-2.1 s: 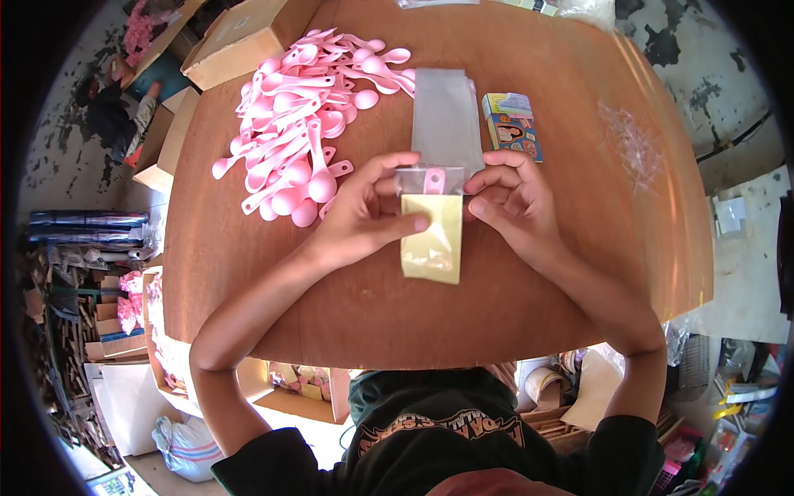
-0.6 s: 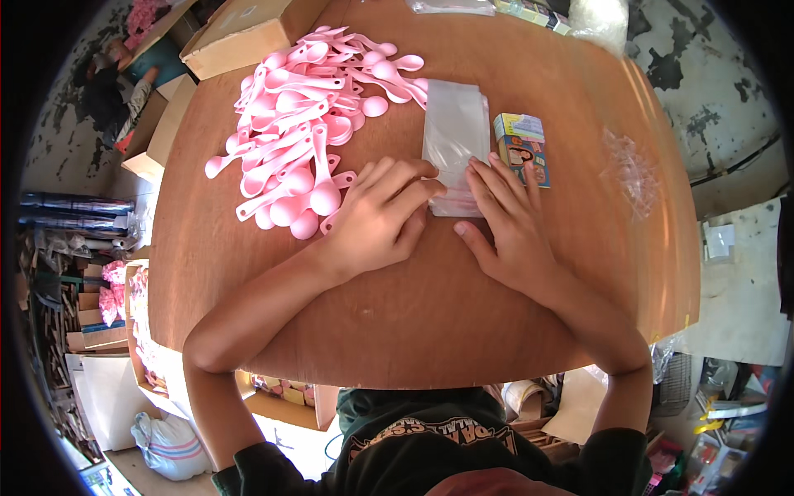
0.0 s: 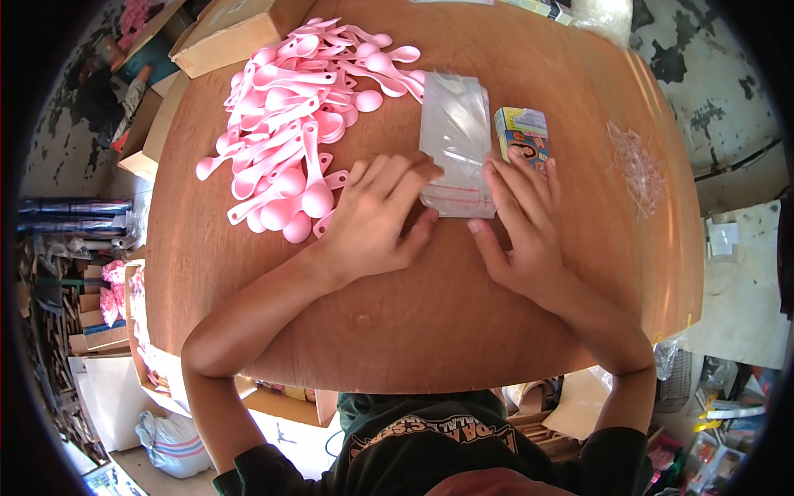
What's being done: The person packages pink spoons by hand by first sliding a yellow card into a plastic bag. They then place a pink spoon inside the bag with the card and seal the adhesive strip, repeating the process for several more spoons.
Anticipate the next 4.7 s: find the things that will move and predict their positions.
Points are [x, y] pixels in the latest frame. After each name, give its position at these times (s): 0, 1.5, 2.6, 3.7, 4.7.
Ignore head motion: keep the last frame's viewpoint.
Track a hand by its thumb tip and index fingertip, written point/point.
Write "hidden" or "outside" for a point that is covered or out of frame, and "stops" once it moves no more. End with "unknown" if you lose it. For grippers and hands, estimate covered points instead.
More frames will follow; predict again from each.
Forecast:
clear plastic bag: [454, 144] [437, 140] [452, 153] [424, 170] [416, 175]
yellow card with printed front: [524, 136] [524, 136] [524, 136] [525, 144] [501, 169]
left hand: [421, 212]/[435, 183] [436, 209]/[443, 199] [433, 208]/[443, 199] [423, 188]/[427, 150] [423, 189]/[428, 150]
right hand: [481, 220]/[486, 171] [498, 37]/[474, 29] [671, 189]/[664, 183] [547, 185]/[545, 170] [558, 169]/[560, 160]

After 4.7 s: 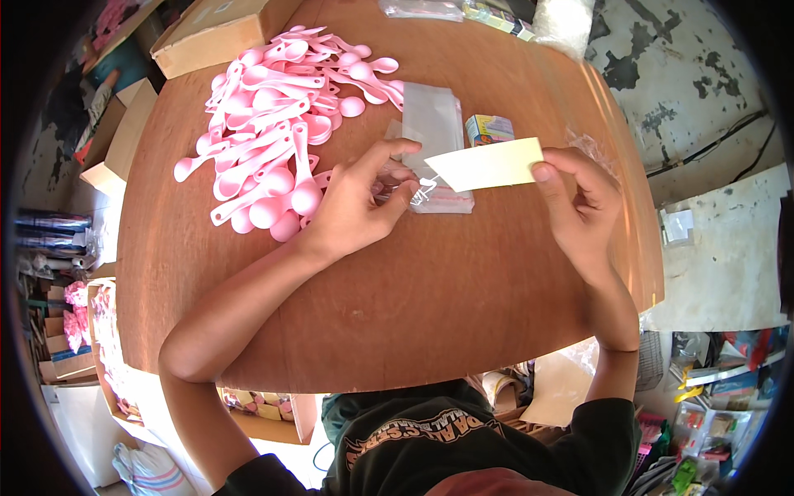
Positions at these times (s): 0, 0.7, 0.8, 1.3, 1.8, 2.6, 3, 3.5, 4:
clear plastic bag: [409, 171] [404, 173] [402, 172] [408, 165] [450, 184] [472, 211] [460, 221] stops
yellow card with printed front: [486, 165] [456, 157] [449, 161] [444, 175] [466, 178] [469, 204] [451, 223] [450, 231] [445, 226]
left hand: [409, 187]/[415, 151] [416, 195]/[420, 141] [413, 195]/[418, 138] [413, 196]/[416, 132] [437, 207]/[444, 161] [498, 193]/[497, 164] [485, 199]/[488, 165] [494, 214]/[505, 171] [477, 213]/[474, 165]
right hand: [535, 164]/[536, 157] [507, 150]/[507, 142] [501, 151]/[501, 143] [487, 162]/[487, 152] [514, 164]/[510, 152] [524, 187]/[511, 174] [508, 205]/[491, 196] [497, 235]/[481, 222] [491, 202]/[479, 195]

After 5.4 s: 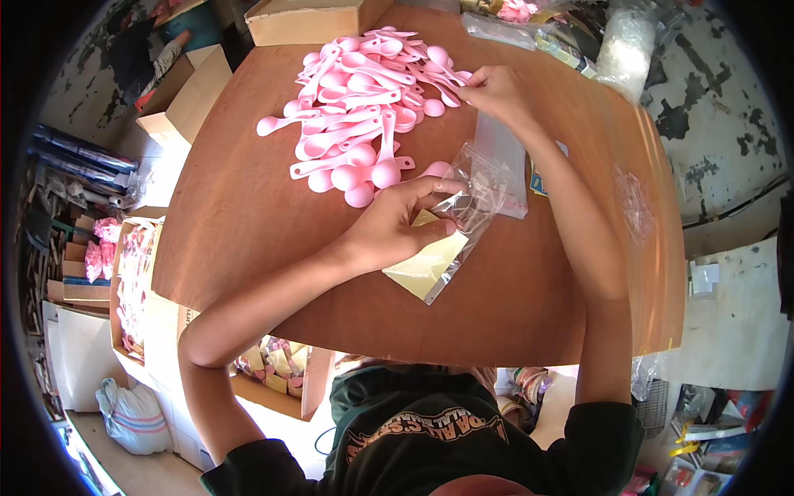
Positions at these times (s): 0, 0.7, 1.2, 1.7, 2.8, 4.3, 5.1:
clear plastic bag: [447, 226] [512, 247] [506, 254] [497, 249] [502, 277] [548, 149] [497, 239]
yellow card with printed front: [424, 255] [483, 267] [477, 273] [481, 273] [466, 301] [532, 162] [491, 259]
pink plastic spoon: [447, 84] [576, 185] [559, 209] [520, 226] [508, 271] [545, 150] [489, 230]
left hand: [454, 230]/[462, 195] [523, 229]/[519, 232] [520, 239]/[521, 231] [516, 232]/[522, 207] [499, 271]/[522, 229] [486, 214]/[461, 145] [500, 245]/[502, 211]
right hand: [465, 99]/[473, 92] [629, 176]/[612, 167] [594, 188]/[581, 182] [540, 202]/[546, 190] [583, 220]/[578, 218] [582, 138]/[580, 131] [533, 216]/[523, 205]

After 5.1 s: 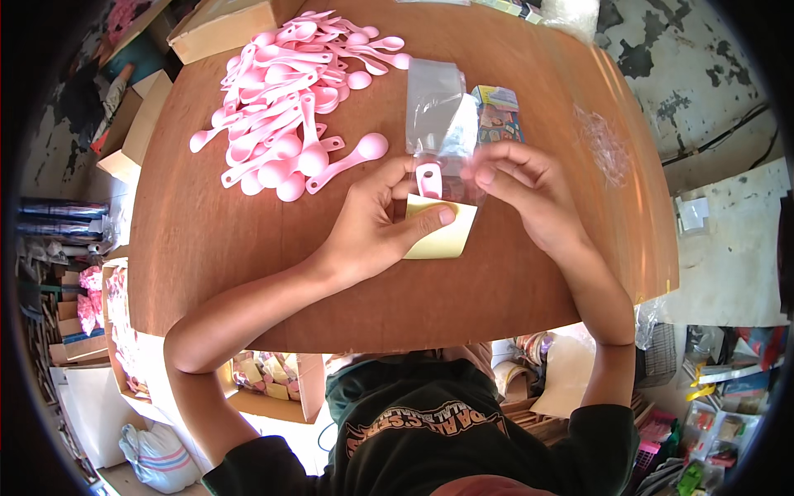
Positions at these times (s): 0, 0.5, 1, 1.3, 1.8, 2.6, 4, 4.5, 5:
clear plastic bag: [443, 205] [438, 204] [434, 215] [435, 216] [432, 219] [428, 211] hidden hidden hidden
left hand: [446, 210]/[444, 172] [413, 165]/[427, 158] [402, 169]/[423, 167] [400, 175]/[422, 176] [394, 177]/[415, 182] [409, 211]/[421, 166] [289, 364]/[278, 348] [289, 358]/[279, 343] [275, 387]/[277, 378]
right hand: [478, 170]/[467, 161] [478, 167]/[469, 157] [478, 182]/[467, 180] [478, 183]/[468, 182] [478, 188]/[465, 183] [459, 207]/[465, 171] [485, 308]/[494, 294] [488, 306]/[496, 291] [492, 308]/[500, 294]

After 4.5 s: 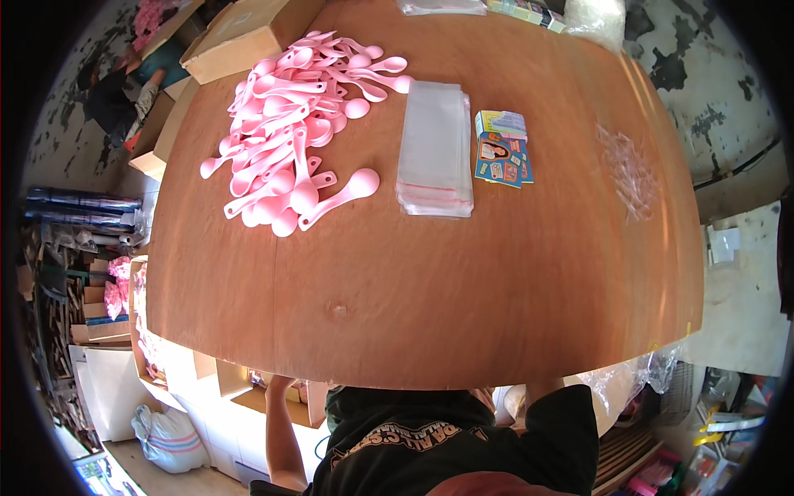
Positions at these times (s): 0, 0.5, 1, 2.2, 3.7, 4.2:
clear plastic bag: [435, 148] [435, 148] [435, 148] [435, 149] [428, 157] [389, 167]
left hand: [301, 365]/[293, 350] [279, 395]/[283, 386] [284, 383]/[299, 355] [413, 216]/[411, 190] [406, 211]/[409, 198] [399, 198]/[399, 190]
right hand: [499, 335]/[509, 320] [503, 338]/[513, 323] [508, 387]/[506, 365] [457, 216]/[467, 198] [453, 212]/[461, 210] [509, 187]/[509, 171]

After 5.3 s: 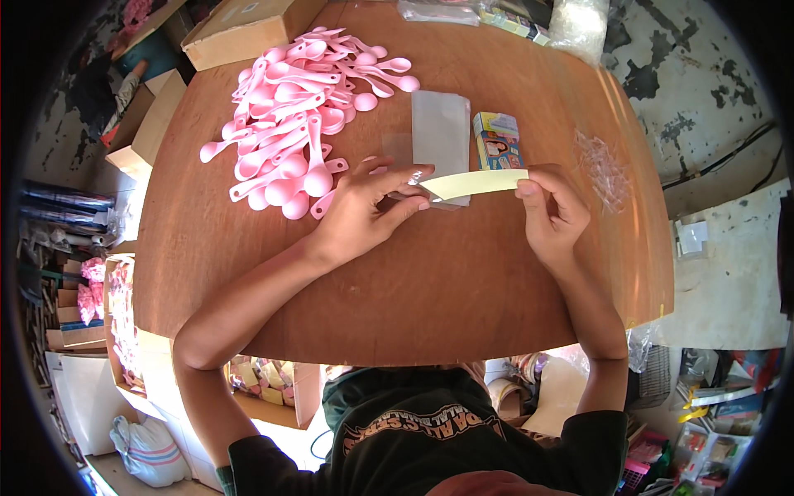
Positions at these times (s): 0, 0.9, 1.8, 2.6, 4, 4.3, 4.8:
clear plastic bag: [404, 167] [416, 180] [444, 137] [443, 178] [409, 265] stops
yellow card with printed front: [475, 184] [467, 181] [446, 146] [420, 200] [390, 298] [388, 296] [399, 296]
pink plastic spoon: [325, 205] [325, 205] [325, 205] hidden [471, 142] [500, 170] [436, 217]
left hand: [421, 203]/[427, 175] [427, 202]/[427, 146] [465, 142]/[458, 86] [484, 171]/[491, 126] [418, 266]/[432, 226] [415, 263]/[427, 221] [422, 255]/[430, 220]
right hand: [515, 181]/[517, 175] [514, 171]/[513, 164] [499, 127]/[492, 113] [470, 197]/[463, 187] [466, 137]/[467, 117] [505, 155]/[538, 103] [445, 197]/[461, 152]

